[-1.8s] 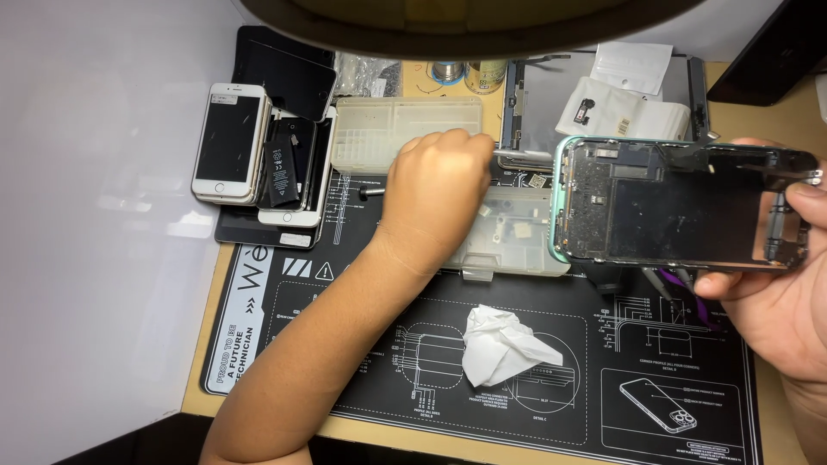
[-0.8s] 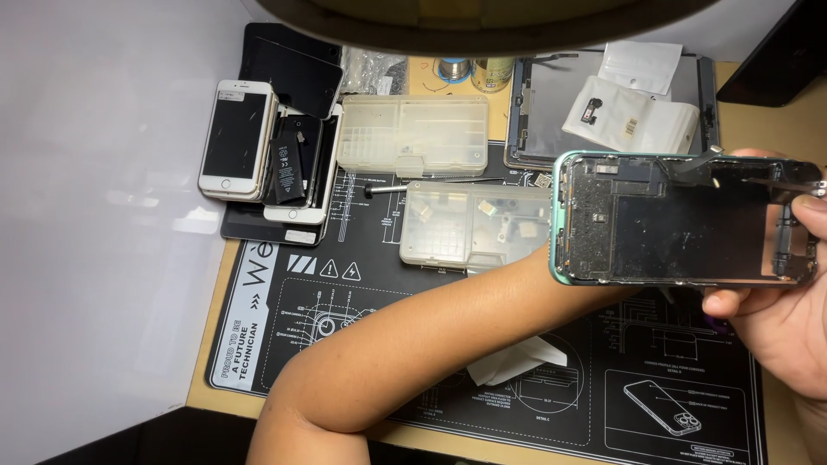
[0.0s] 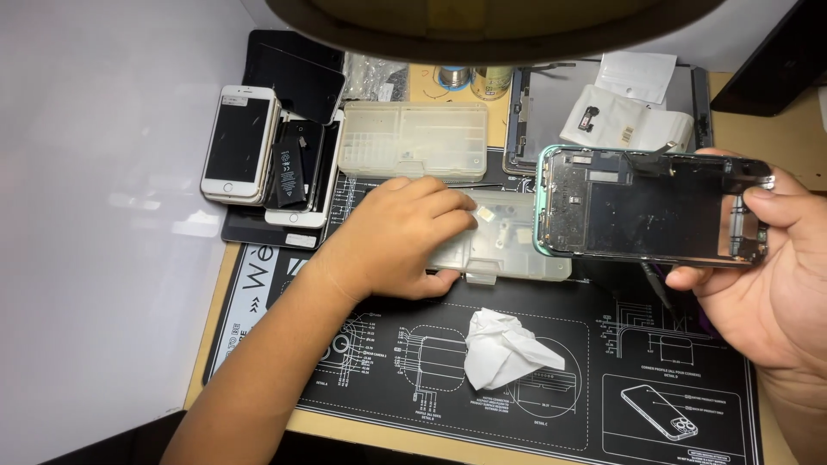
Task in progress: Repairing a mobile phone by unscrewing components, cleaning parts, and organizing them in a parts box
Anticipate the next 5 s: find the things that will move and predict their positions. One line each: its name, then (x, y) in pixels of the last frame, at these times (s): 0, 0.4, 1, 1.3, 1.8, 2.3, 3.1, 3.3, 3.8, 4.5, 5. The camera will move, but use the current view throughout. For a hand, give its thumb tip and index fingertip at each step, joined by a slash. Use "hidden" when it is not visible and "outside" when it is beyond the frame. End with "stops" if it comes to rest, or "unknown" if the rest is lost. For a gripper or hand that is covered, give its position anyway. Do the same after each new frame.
green phone housing: (650, 207) (619, 210) (601, 209) (598, 207) (603, 204) (597, 210) (594, 211) (595, 212) (601, 207) (673, 218) (685, 212)
phone screen assembly: (658, 207) (625, 208) (606, 207) (603, 206) (609, 203) (602, 209) (598, 210) (599, 211) (605, 206) (681, 217) (693, 211)
clear compartment box with small parts: (491, 236) (483, 227) (482, 227) (487, 227) (489, 228) (488, 227) (482, 221) stops
silver screwdriver with blue band: (386, 188) (386, 188) (386, 188) (386, 188) hidden hidden (388, 190) (382, 200) (372, 220) hidden hidden
left hand: (454, 276)/(464, 225) (453, 265)/(454, 219) (439, 258)/(442, 232) (442, 257)/(442, 230) (433, 198)/(432, 177) (410, 166)/(429, 120) (367, 199)/(361, 192) (343, 213)/(348, 205) (338, 251)/(330, 259) (602, 265)/(619, 249) (594, 216)/(604, 203)
right hand: (752, 196)/(702, 163) (711, 199)/(670, 173) (685, 199)/(660, 181) (682, 196)/(666, 185) (688, 194)/(666, 180) (678, 197)/(660, 188) (677, 198)/(650, 187) (677, 198)/(650, 188) (686, 195)/(658, 177) (784, 201)/(726, 168) (795, 197)/(738, 162)

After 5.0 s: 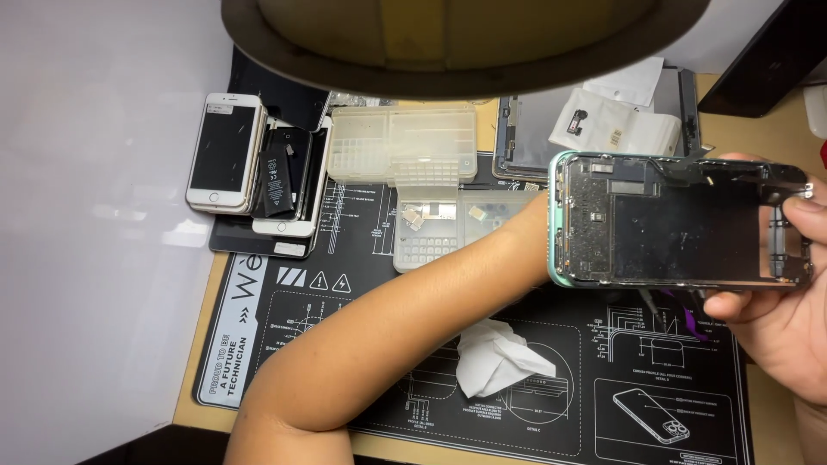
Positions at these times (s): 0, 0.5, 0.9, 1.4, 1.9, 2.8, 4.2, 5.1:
green phone housing: (677, 222) (675, 230) (676, 229) (673, 226) (670, 224) (610, 233) (529, 290) (483, 272)
phone screen assembly: (685, 221) (684, 229) (684, 227) (681, 224) (678, 223) (616, 232) (526, 284) (481, 266)
clear compartment box with small parts: (470, 223) (470, 223) (502, 239) (442, 231) (426, 214) (445, 156) (399, 140) (399, 140)
left hand: (586, 227)/(596, 213) (551, 188)/(539, 195) (499, 300)/(502, 182) (528, 284)/(521, 195) (513, 271)/(534, 156) (429, 184)/(424, 160) (494, 323)/(527, 232) (449, 303)/(465, 242)
right hand: (785, 209)/(728, 172) (784, 214)/(724, 180) (780, 218)/(727, 181) (781, 214)/(727, 178) (776, 209)/(724, 174) (701, 219)/(651, 189) (556, 266)/(535, 248) (545, 285)/(538, 235)

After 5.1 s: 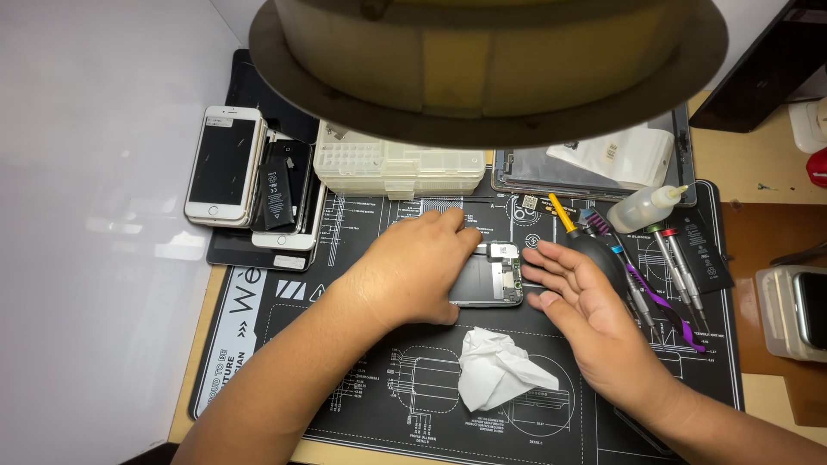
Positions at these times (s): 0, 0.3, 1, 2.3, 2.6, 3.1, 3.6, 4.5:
green phone housing: (483, 282) (483, 283) (479, 280) (450, 276) stops
phone screen assembly: (481, 276) (480, 278) (475, 276) (450, 273) stops
left hand: (450, 313)/(465, 252) (450, 316)/(465, 250) (452, 315)/(477, 237) (347, 187)/(331, 174) (348, 196)/(334, 181) (347, 191)/(332, 189) (352, 190)/(336, 187) (396, 176)/(396, 180)
right hand: (545, 295)/(537, 246) (539, 309)/(535, 250) (534, 312)/(536, 252) (494, 272)/(479, 247) (443, 207)/(436, 170) (409, 190)/(412, 180) (415, 186)/(417, 151) (418, 183)/(401, 138)

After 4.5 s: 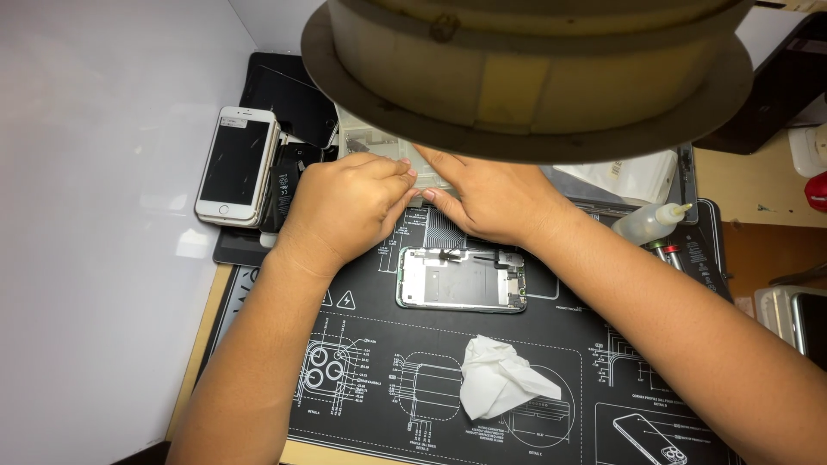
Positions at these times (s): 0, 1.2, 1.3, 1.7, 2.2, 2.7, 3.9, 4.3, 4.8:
clear compartment box with small parts: (408, 161) (410, 163) (413, 166) (434, 174) (429, 165) stops
crumpled white tissue: (503, 377) (503, 377) (503, 377) (503, 377) (503, 377) (503, 377) (505, 372) (525, 364) (519, 359)
left hand: (409, 183)/(408, 187) (410, 190)/(405, 181) (410, 186)/(407, 179) (424, 193)/(420, 164) (474, 253)/(457, 237) (476, 329)/(468, 254) (505, 411)/(462, 346) (484, 346)/(496, 339) (488, 355)/(518, 316)
right hand: (429, 191)/(414, 146) (433, 201)/(420, 146) (437, 204)/(425, 147) (450, 185)/(457, 132) (574, 279)/(629, 255) (577, 304)/(622, 284) (523, 385)/(545, 379) (547, 399)/(556, 383) (522, 385)/(540, 340)

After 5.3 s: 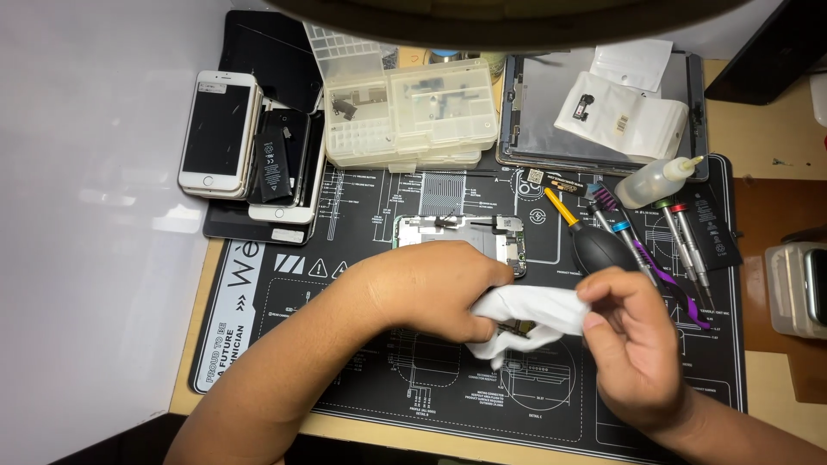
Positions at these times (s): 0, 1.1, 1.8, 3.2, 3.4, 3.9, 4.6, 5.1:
green phone housing: (460, 238) (460, 238) (460, 238) (460, 238) (460, 238) (460, 238) (460, 238) (490, 252)
phone screen assembly: (460, 235) (460, 235) (460, 235) (460, 235) (460, 235) (460, 235) (460, 235) (485, 248)
crumpled white tissue: (526, 318) (514, 301) (519, 301) (434, 285) (350, 266) (317, 247) stops
phone logic board: (517, 328) (502, 325) (498, 319) (531, 343) (531, 329) (531, 326) (519, 341) (518, 338)
left hand: (489, 329)/(488, 305) (444, 328)/(468, 274) (438, 317)/(460, 271) (425, 279)/(346, 298) (291, 241)/(297, 251) (314, 229)/(322, 230) (417, 248)/(433, 223) (443, 266)/(464, 213)
right hand: (596, 315)/(597, 295) (570, 311)/(559, 295) (553, 352)/(565, 349) (546, 345)/(554, 341) (543, 338)/(552, 333) (541, 338)/(548, 332) (529, 345)/(520, 339) (526, 344)/(513, 339)

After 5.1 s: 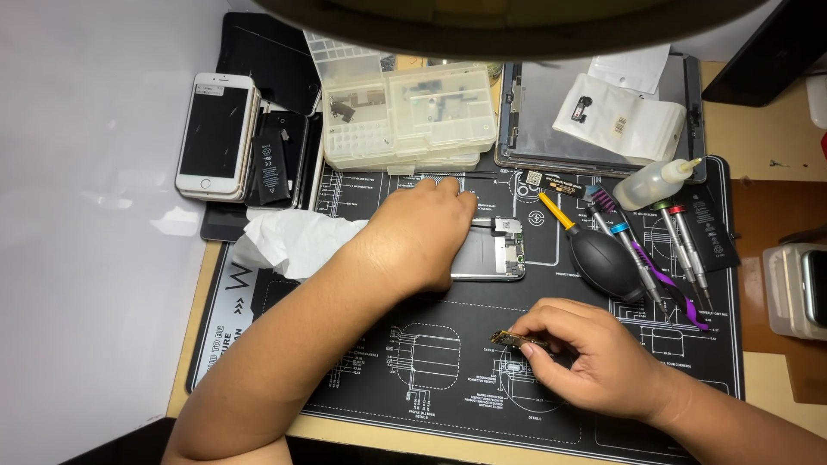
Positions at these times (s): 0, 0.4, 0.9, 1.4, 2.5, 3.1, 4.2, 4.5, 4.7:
green phone housing: (488, 254) (505, 252) (510, 252) (505, 257) (505, 257) (517, 251) (536, 285) (521, 291) (515, 298)
phone screen assembly: (483, 251) (500, 248) (505, 248) (496, 244) (403, 221) stops
phone logic board: (517, 340) (520, 333) (523, 321) (522, 322) (542, 307) (548, 309) (574, 293) (562, 302) (567, 293)
left hand: (442, 268)/(463, 215) (488, 303)/(465, 224) (503, 296)/(462, 226) (491, 286)/(445, 219) (454, 251)/(442, 216) (482, 235)/(485, 217) (501, 249)/(545, 221) (479, 330)/(526, 220) (463, 315)/(500, 244)
right hand: (525, 346)/(512, 342) (531, 340)/(522, 335) (531, 332)/(531, 328) (530, 331)/(530, 329) (542, 318)/(538, 311) (548, 316)/(543, 315) (583, 309)/(573, 292) (576, 316)/(568, 299) (578, 310)/(571, 291)

